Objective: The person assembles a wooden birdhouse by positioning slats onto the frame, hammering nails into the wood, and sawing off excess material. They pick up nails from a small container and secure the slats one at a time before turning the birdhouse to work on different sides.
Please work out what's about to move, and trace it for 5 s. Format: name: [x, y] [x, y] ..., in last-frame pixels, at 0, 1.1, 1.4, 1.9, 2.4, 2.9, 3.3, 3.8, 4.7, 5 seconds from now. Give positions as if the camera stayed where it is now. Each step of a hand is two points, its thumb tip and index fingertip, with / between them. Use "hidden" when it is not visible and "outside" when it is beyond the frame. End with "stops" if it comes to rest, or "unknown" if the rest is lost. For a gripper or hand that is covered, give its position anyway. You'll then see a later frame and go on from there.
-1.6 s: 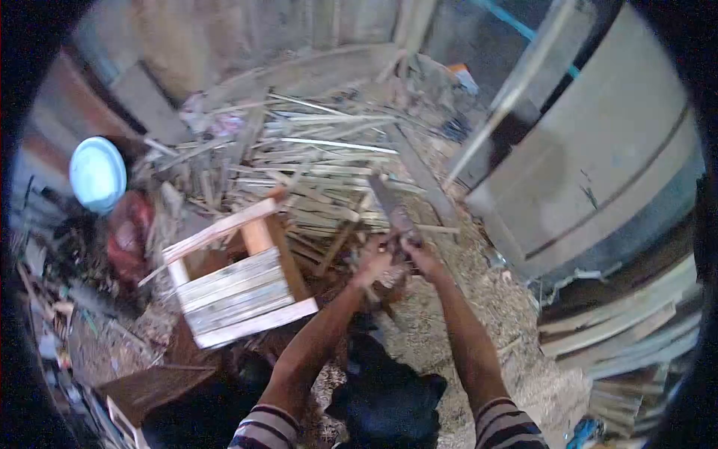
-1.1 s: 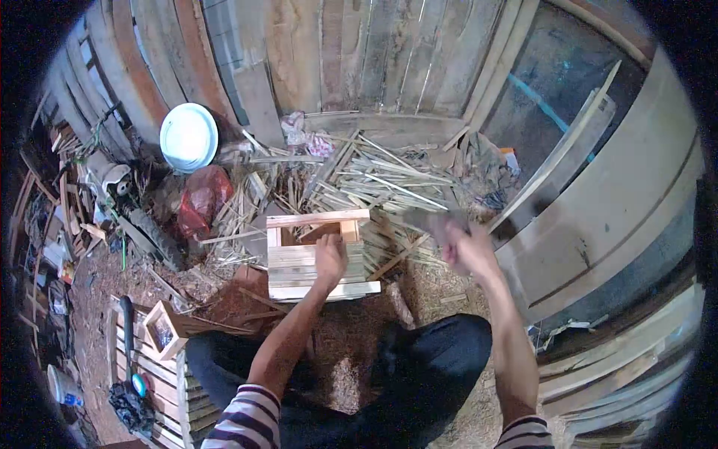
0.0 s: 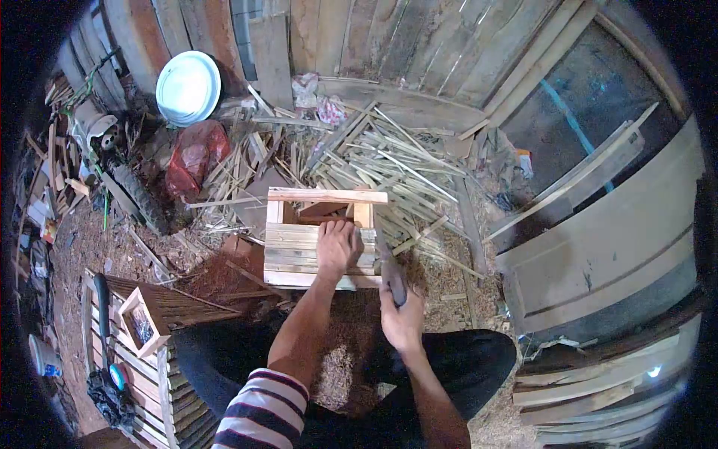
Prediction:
hand saw: [389, 267] [410, 252] [392, 227] [390, 227] [398, 231] [391, 215] [391, 224] [404, 243] [391, 207] [392, 194]
left hand: [358, 234]/[354, 230] [353, 225]/[347, 210] [358, 196]/[347, 181] [360, 198]/[347, 185] [359, 201]/[344, 189] stops
right hand: [385, 286]/[390, 296] [419, 267]/[423, 269] [398, 247]/[398, 260] [381, 245]/[388, 255] [392, 254]/[400, 254] [386, 239]/[393, 246] [385, 243]/[390, 247] [411, 269]/[413, 265] [385, 220]/[388, 229] [391, 198]/[393, 211]

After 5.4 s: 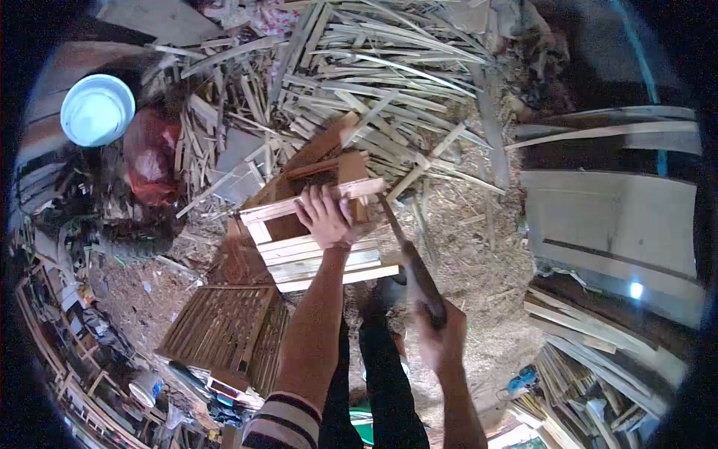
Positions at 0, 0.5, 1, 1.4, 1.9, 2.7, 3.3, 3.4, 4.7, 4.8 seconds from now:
hand saw: [411, 258] [402, 295] [383, 234] [428, 281] [398, 299] [394, 244] [384, 217] [413, 250] [383, 220] [390, 227]
right hand: [416, 305]/[421, 311] [404, 349]/[411, 345] [377, 262]/[382, 258] [424, 324]/[427, 333] [388, 364]/[397, 349] [386, 275]/[390, 271] [378, 240]/[386, 239] [407, 273]/[409, 272] [384, 240]/[383, 242] [394, 249]/[392, 249]

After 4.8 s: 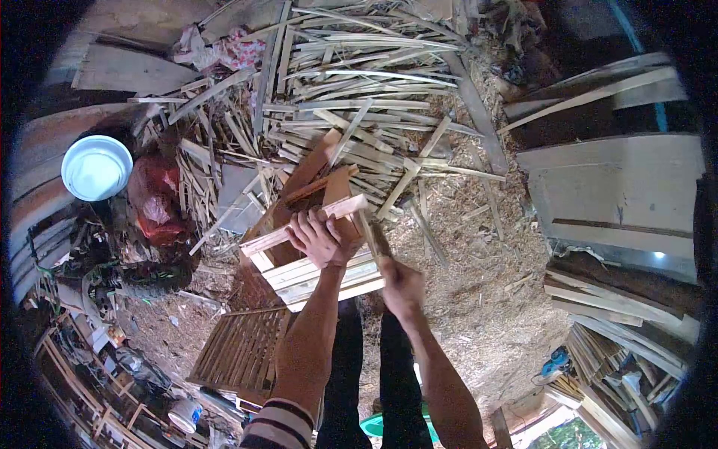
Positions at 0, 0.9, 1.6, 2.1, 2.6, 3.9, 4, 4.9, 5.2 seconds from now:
hand saw: [377, 241] [379, 274] [386, 290] [384, 267] [441, 264] [478, 234] stops
thin wooden slat: hidden hidden hidden hidden hidden [441, 223] [455, 216] [433, 261] [388, 210]
wooden-handled hammer: hidden hidden hidden hidden hidden [427, 211] [431, 205] [448, 233] [448, 233]
left hand: [331, 218]/[309, 209] [330, 219]/[310, 210] [329, 216]/[308, 208] [328, 217]/[308, 208] [328, 221]/[309, 209] [430, 235]/[419, 220] [435, 229]/[420, 217] [457, 284]/[453, 273] [300, 275]/[282, 272]
right hand: [383, 262]/[385, 261] [374, 324]/[380, 305] [388, 334]/[387, 339] [386, 296]/[383, 307] [454, 288]/[446, 293] [449, 249]/[455, 237] [461, 248]/[467, 238] [466, 292]/[464, 284] [418, 265]/[416, 261]

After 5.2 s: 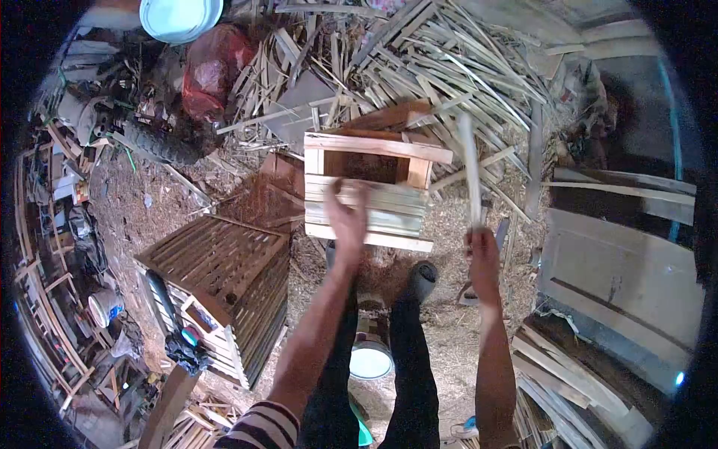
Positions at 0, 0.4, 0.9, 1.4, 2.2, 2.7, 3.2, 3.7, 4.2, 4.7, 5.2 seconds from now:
wooden slatted birdhouse: [370, 191] [372, 193] [371, 253] [372, 241] [374, 233] [373, 200] [380, 195] [372, 237] [369, 226] [369, 214] [375, 222]
thin wooden slat: [472, 174] [461, 112] [451, 240] [459, 239] [472, 236] [468, 200] [473, 203] [466, 215] [470, 196] [468, 187] [491, 169]
left hand: [362, 187]/[339, 178] [304, 141]/[313, 139] [317, 256]/[325, 244] [300, 252]/[310, 243] [320, 270]/[322, 267] [319, 249]/[317, 241] [321, 248]/[322, 248] [301, 243]/[306, 245] [297, 223]/[293, 212] [277, 192]/[273, 186] [314, 231]/[316, 226]
right hand: [474, 233]/[470, 231] [451, 153]/[451, 152] [439, 267]/[434, 271] [432, 271]/[444, 270] [429, 273]/[440, 273] [436, 232]/[442, 228] [438, 237]/[446, 234] [432, 246]/[443, 239] [429, 223]/[442, 215] [433, 199]/[440, 203] [455, 196]/[459, 189]

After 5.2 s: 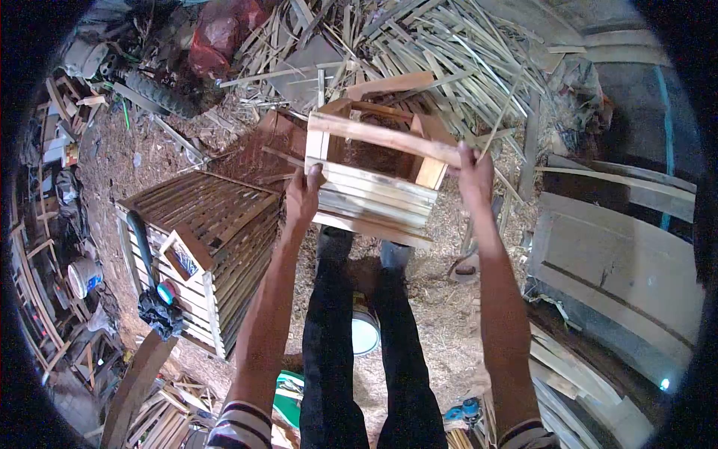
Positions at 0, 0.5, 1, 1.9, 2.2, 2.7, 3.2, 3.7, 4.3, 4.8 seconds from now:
wooden slatted birdhouse: [376, 174] [392, 169] [387, 170] [387, 170] [387, 170] [387, 171] [375, 165] stops
thin wooden slat: [497, 123] [408, 142] [381, 149] [390, 155] [389, 154] [389, 153] [376, 147] stops
left hand: [316, 168]/[316, 169] [331, 158]/[328, 155] [323, 141]/[323, 136] [331, 140]/[326, 140] [330, 142]/[322, 141] [329, 141]/[327, 140] [311, 145]/[307, 151] [312, 150]/[312, 154] [425, 235]/[432, 225] [473, 230]/[471, 223]
right hand: [462, 143]/[464, 142] [446, 188]/[449, 177] [429, 171]/[431, 163] [452, 175]/[453, 172] [448, 174]/[449, 175] [447, 174]/[448, 172] [436, 153]/[441, 150] [436, 154]/[437, 158] [480, 228]/[479, 223] [461, 241]/[468, 236]

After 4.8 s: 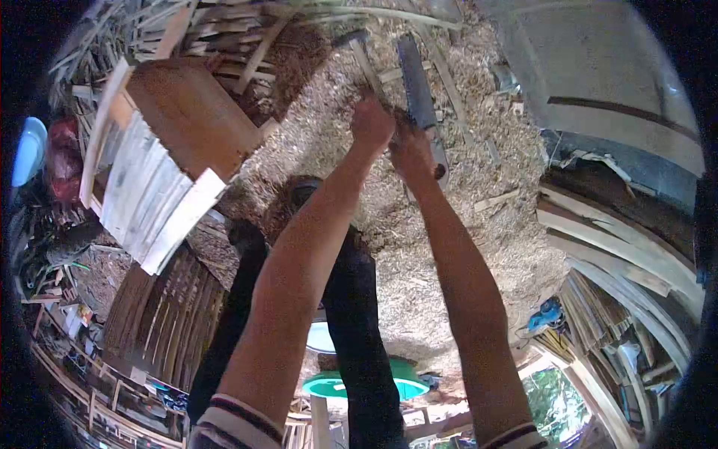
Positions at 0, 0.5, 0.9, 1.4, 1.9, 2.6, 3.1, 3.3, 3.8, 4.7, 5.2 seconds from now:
wooden-handled hammer: [368, 73] [340, 131] [78, 303] [108, 364] [108, 361] [103, 368] [80, 343] [90, 277] [83, 221] [114, 235] [127, 225]
small metal nail: hidden hidden hidden hidden hidden hidden hidden [79, 272] [102, 234] [93, 231] [100, 218]
left hand: [390, 113]/[382, 104] [321, 122]/[327, 108] [69, 348]/[67, 327] [132, 395]/[132, 393] [115, 378]/[109, 375] [114, 383]/[111, 382] [89, 354]/[86, 342] [78, 277]/[81, 269] [99, 240]/[103, 230] [89, 234]/[88, 230] [99, 226]/[99, 217]
right hand: [389, 140]/[397, 125] [381, 247]/[393, 197] [92, 341]/[90, 313] [114, 378]/[114, 372] [111, 375]/[116, 369] [109, 382]/[114, 375] [81, 358]/[84, 339] [89, 304]/[100, 277] [83, 250]/[89, 231] [113, 269]/[109, 240] [127, 255]/[125, 231]

